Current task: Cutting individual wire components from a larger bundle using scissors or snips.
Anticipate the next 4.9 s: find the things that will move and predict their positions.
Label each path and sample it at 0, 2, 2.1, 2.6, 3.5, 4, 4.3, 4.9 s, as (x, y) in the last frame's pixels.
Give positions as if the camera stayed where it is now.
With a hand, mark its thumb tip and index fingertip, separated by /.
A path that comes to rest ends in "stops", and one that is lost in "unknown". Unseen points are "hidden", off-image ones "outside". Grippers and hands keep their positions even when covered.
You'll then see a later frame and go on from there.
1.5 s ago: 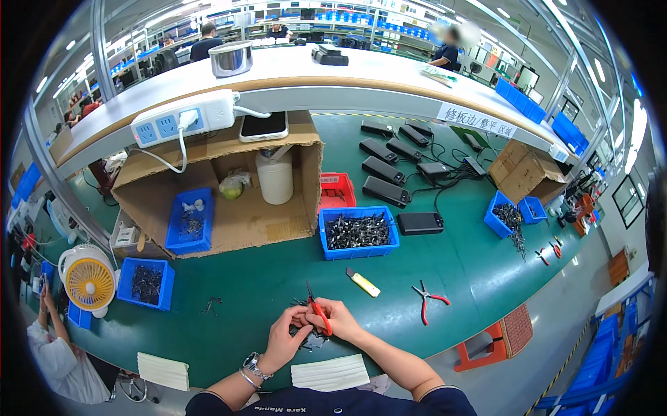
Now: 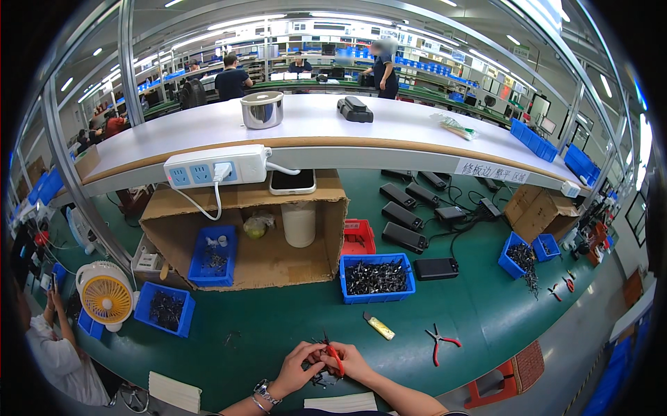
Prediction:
left hand: (323, 362)/(324, 346) (322, 342)/(322, 336) (322, 342)/(322, 336) (321, 341)/(320, 335) (323, 342)/(322, 337) (327, 344)/(328, 340) stops
right hand: (321, 356)/(322, 356) (334, 357)/(338, 350) (334, 356)/(338, 349) (330, 352)/(338, 351) (328, 356)/(336, 353) (329, 355)/(337, 353) (331, 350)/(338, 347) (331, 352)/(337, 353)

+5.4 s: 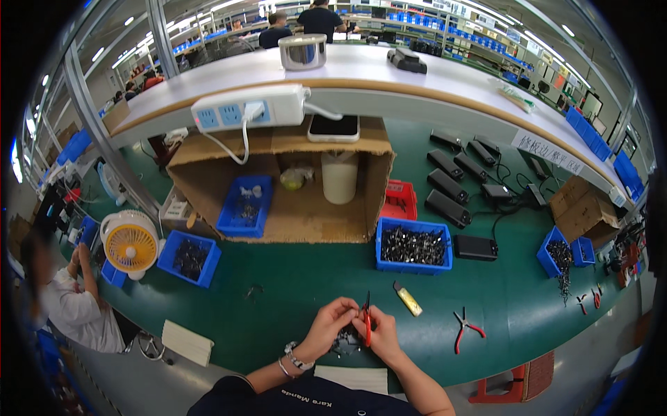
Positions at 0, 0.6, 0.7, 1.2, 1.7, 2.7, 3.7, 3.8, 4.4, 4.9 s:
red-handled scissors: (368, 319) (359, 325) (355, 319) (351, 337) stops
left hand: (353, 311)/(357, 309) (339, 315)/(341, 313) (329, 300)/(331, 297) (322, 299)/(324, 296) (323, 299)/(326, 295) (323, 298)/(325, 295) (325, 298)/(327, 296) stops
right hand: (354, 319)/(361, 321) (343, 329)/(350, 329) (339, 334)/(348, 325) (341, 341)/(342, 349) (340, 345)/(341, 348) (343, 347)/(341, 348) (343, 343)/(345, 345) stops

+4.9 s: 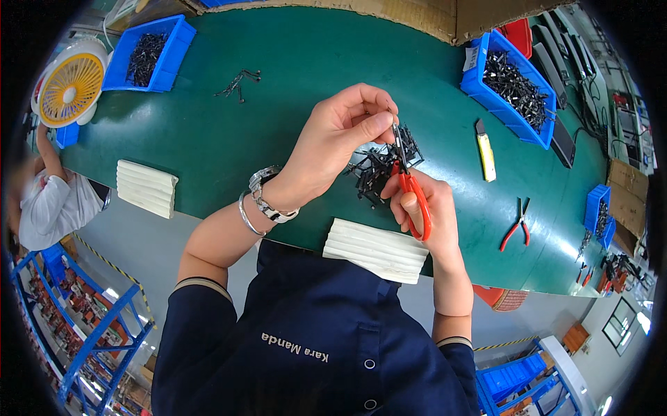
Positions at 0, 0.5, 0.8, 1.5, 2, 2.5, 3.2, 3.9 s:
red-handled scissors: (409, 184) (410, 183) (439, 162) (477, 159) (459, 162) (457, 156) (412, 164) (387, 181)
small black wire component: (395, 126) (398, 128) (389, 108) hidden hidden hidden hidden hidden
small black wire component: hidden hidden hidden hidden hidden hidden (381, 113) (359, 121)
left hand: (388, 117)/(393, 110) (393, 121)/(397, 116) (381, 107)/(385, 98) (363, 123)/(369, 108) (398, 143)/(397, 137) (397, 130)/(387, 124) (375, 110)/(381, 100) (367, 98)/(369, 84)
right hand: (390, 191)/(389, 197) (394, 188)/(391, 195) (432, 158)/(411, 168) (485, 155)/(447, 153) (465, 152)/(432, 155) (462, 148)/(429, 152) (398, 158)/(392, 164) (369, 187)/(392, 180)

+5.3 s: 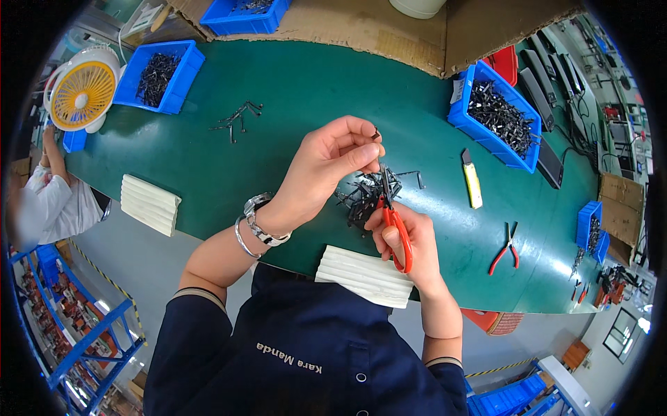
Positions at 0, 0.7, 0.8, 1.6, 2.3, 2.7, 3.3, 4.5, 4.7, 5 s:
red-handled scissors: (393, 219) (396, 215) (399, 213) (396, 216) (431, 196) (425, 179) (423, 188) (393, 215) stops
small black wire component: (415, 174) (415, 174) (415, 174) (415, 174) (415, 174) hidden hidden (376, 138) stops
left hand: (372, 148)/(376, 140) (374, 145)/(377, 138) (373, 144)/(376, 137) (378, 155)/(382, 147) (358, 132)/(360, 127) (293, 91)/(291, 85) (384, 177)/(400, 160) (372, 146)/(375, 137) stops
right hand: (372, 224)/(373, 229) (379, 216)/(381, 229) (381, 215)/(380, 226) (380, 220)/(379, 230) (412, 195)/(409, 202) (425, 187)/(438, 189) (413, 188)/(423, 190) (377, 220)/(376, 227) (383, 222)/(376, 231) (377, 222)/(375, 230)

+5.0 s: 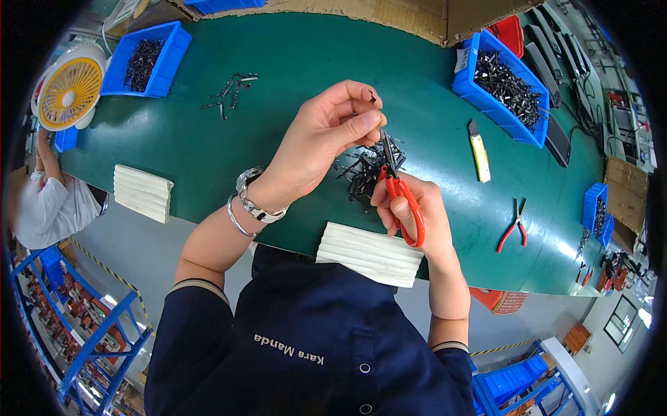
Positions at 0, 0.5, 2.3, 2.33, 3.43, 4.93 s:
red-handled scissors: (398, 189) (398, 190) (400, 185) (400, 186) (458, 161) (404, 186)
small black wire component: (376, 108) (376, 109) (386, 120) (387, 120) hidden hidden
left hand: (374, 114)/(377, 106) (373, 114)/(376, 106) (380, 121)/(384, 117) (381, 123)/(384, 117) (302, 117)/(300, 107) (376, 116)/(377, 105)
right hand: (381, 195)/(379, 205) (378, 197)/(381, 205) (394, 187)/(384, 198) (394, 187)/(384, 198) (459, 154)/(429, 162) (389, 192)/(383, 201)

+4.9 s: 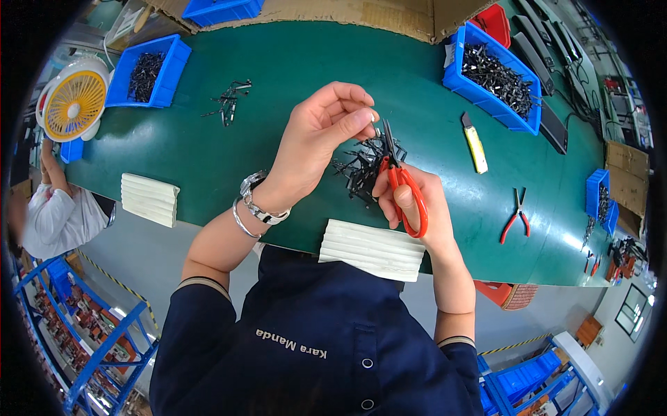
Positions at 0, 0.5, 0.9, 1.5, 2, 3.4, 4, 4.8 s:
red-handled scissors: (399, 179) (395, 184) (395, 179) (399, 177) (395, 179) (405, 170) (467, 155) (445, 154)
left hand: (367, 113)/(368, 102) (364, 110)/(367, 101) (369, 113)/(371, 105) (365, 111)/(369, 100) (367, 113)/(370, 106) (375, 120)/(376, 111) (268, 120)/(271, 102) (386, 147)/(390, 133)
right hand: (385, 184)/(381, 195) (380, 192)/(379, 202) (372, 189)/(382, 194) (380, 181)/(384, 195) (392, 184)/(379, 198) (387, 173)/(389, 187) (475, 153)/(435, 153) (444, 147)/(417, 156)

